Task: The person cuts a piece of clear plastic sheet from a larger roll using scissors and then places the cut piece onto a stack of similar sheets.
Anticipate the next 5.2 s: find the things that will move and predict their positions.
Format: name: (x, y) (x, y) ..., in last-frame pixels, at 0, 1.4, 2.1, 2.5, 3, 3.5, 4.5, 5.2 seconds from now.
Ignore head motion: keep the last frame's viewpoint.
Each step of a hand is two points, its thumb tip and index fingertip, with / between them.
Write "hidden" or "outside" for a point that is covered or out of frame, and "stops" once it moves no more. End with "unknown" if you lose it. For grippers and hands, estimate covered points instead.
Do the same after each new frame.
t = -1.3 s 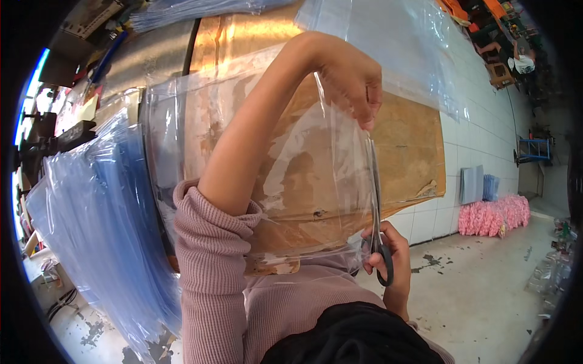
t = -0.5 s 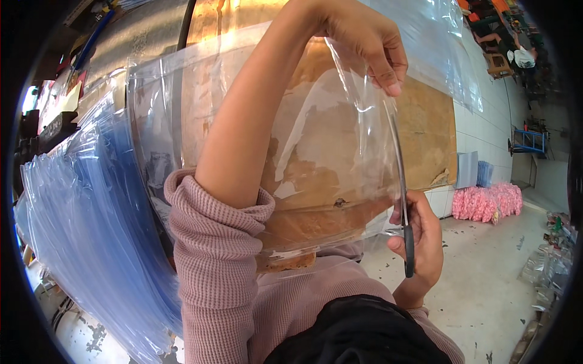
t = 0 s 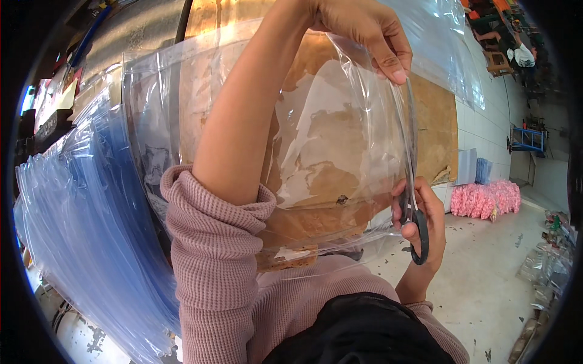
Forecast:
black-handled scissors: (411, 193) (413, 191) (422, 197) (421, 197) (420, 191) (417, 184) (419, 180) (415, 180)
left hand: (402, 84)/(389, 86) (399, 79)/(397, 66) (398, 56)/(382, 55) (401, 47)/(383, 47) (400, 47)/(381, 47) (395, 37)/(382, 43) (400, 40)/(385, 44) (404, 43)/(389, 47)
right hand: (402, 237)/(397, 187) (397, 234)/(400, 189) (403, 240)/(408, 189) (404, 250)/(407, 174) (400, 248)/(405, 171) (399, 244)/(401, 172) (399, 233)/(403, 164) (400, 231)/(400, 166)

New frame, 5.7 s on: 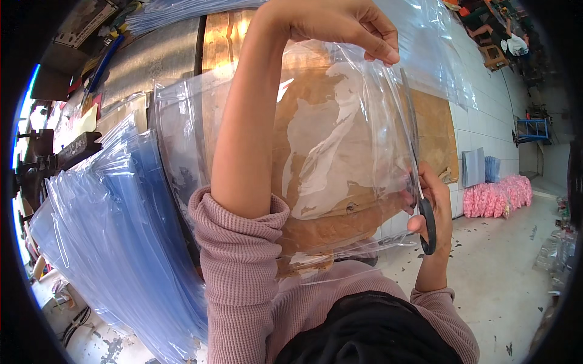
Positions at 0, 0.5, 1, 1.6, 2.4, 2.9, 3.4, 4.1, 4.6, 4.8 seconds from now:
black-handled scissors: (419, 184) (420, 181) (420, 181) (422, 180) (421, 179) (423, 180) (421, 174) (422, 168) stops
left hand: (394, 62)/(382, 66) (402, 63)/(389, 66) (402, 59)/(392, 59) (405, 57)/(396, 54) (407, 52)/(397, 50) (393, 58)/(373, 27) (398, 49)/(386, 23) (398, 37)/(384, 16) (398, 34)/(388, 13) unknown
right hand: (408, 233)/(401, 173) (409, 233)/(403, 173) (409, 232)/(403, 171) (412, 231)/(404, 170) (409, 229)/(404, 165) (422, 231)/(403, 165) (414, 224)/(407, 156) (409, 220)/(403, 150) (407, 219)/(405, 146) (410, 220)/(402, 150)

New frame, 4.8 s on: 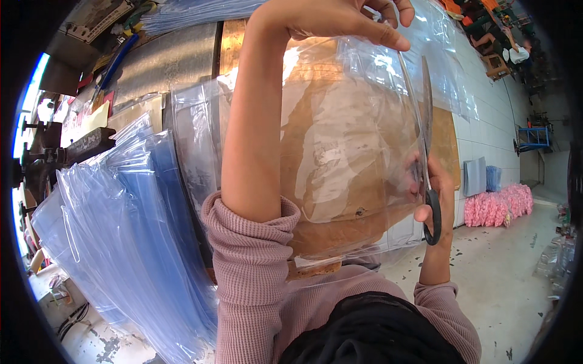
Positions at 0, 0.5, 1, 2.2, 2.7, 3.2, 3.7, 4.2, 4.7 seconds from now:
black-handled scissors: (426, 173) (426, 169) (426, 167) (424, 160) (424, 156) (424, 152) (424, 155) (423, 150) (423, 147)
right hand: (416, 223)/(407, 159) (414, 219)/(407, 156) (414, 214)/(408, 153) (407, 206)/(408, 148) (407, 203)/(406, 146) (409, 199)/(404, 144) (408, 203)/(406, 144) (407, 196)/(407, 143) (404, 191)/(405, 138)

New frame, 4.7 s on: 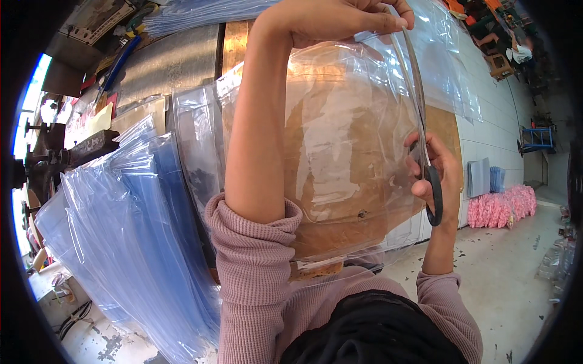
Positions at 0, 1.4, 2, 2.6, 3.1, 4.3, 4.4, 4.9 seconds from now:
black-handled scissors: (425, 149) (423, 146) (423, 145) (424, 145) (424, 141) (428, 170) (422, 165) (429, 173)
clear plastic sheet: (310, 155) (305, 152) (306, 152) (308, 151) (309, 150) (339, 159) stops
left hand: (409, 26)/(403, 31) (405, 50)/(387, 27) (395, 46)/(383, 22) (405, 51)/(388, 26) (403, 50)/(384, 25) (374, 39)/(368, 15) (355, 27)/(351, 2) (364, 33)/(380, 3)
right hand: (406, 193)/(408, 140) (409, 194)/(406, 135) (409, 195)/(406, 135) (400, 194)/(410, 131) (401, 188)/(407, 127) (429, 203)/(449, 172) (427, 201)/(443, 168) (390, 220)/(384, 198)

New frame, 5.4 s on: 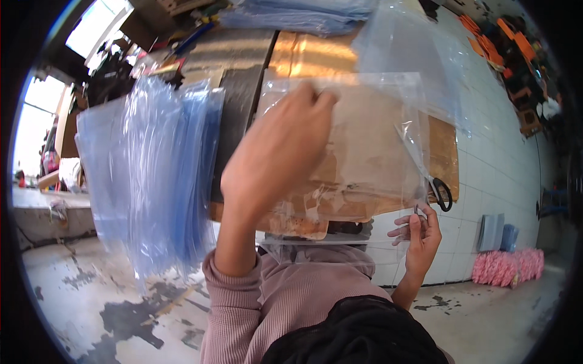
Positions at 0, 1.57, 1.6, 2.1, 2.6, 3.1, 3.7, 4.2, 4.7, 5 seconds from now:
clear plastic sheet: (342, 164) (346, 156) (346, 153) (381, 156) (491, 104) (404, 68) (406, 76) stops
clear plastic sheet: hidden hidden hidden hidden outside outside outside outside (314, 153) (311, 155)
left hand: (313, 119)/(326, 99) (257, 215)/(250, 223) (256, 216)/(250, 224) (278, 211)/(262, 193) (304, 221)/(289, 188) (288, 226)/(292, 203) (287, 236)/(291, 212) (285, 223)/(288, 204) (292, 221)/(287, 198) (288, 222)/(286, 195)
right hand: (415, 212)/(414, 201) (431, 220)/(440, 199) (434, 220)/(442, 198) (490, 183)/(489, 151) (478, 18)/outside (372, 16)/(378, 8) (336, 8)/(339, 4) outside (347, 250)/(338, 238) (355, 237)/(351, 229)

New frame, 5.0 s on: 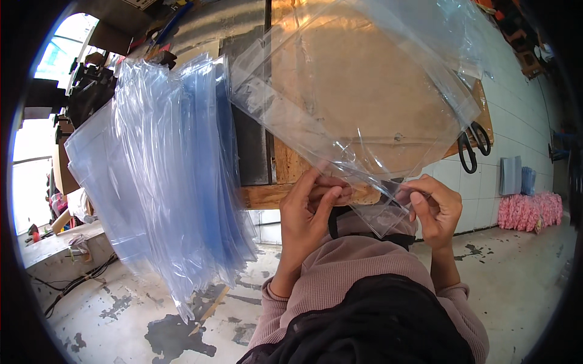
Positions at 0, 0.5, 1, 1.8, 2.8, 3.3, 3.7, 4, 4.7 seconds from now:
clear plastic sheet: (357, 107) (357, 123) (364, 120) (363, 94) (351, 105) (349, 104) (354, 102) (353, 103) (364, 106)
left hand: (335, 189)/(326, 159) (290, 177)/(244, 147) (290, 167)/(279, 145) (293, 145)/(277, 107) (359, 156)/(379, 117) (364, 150)/(372, 113) stops
right hand: (410, 193)/(404, 185) (401, 242)/(401, 236) (387, 247)/(389, 238) (413, 180)/(415, 169) (395, 197)/(392, 187) (437, 152)/(442, 133) (443, 131)/(443, 123) (436, 131)/(435, 123) (443, 182)/(439, 166)

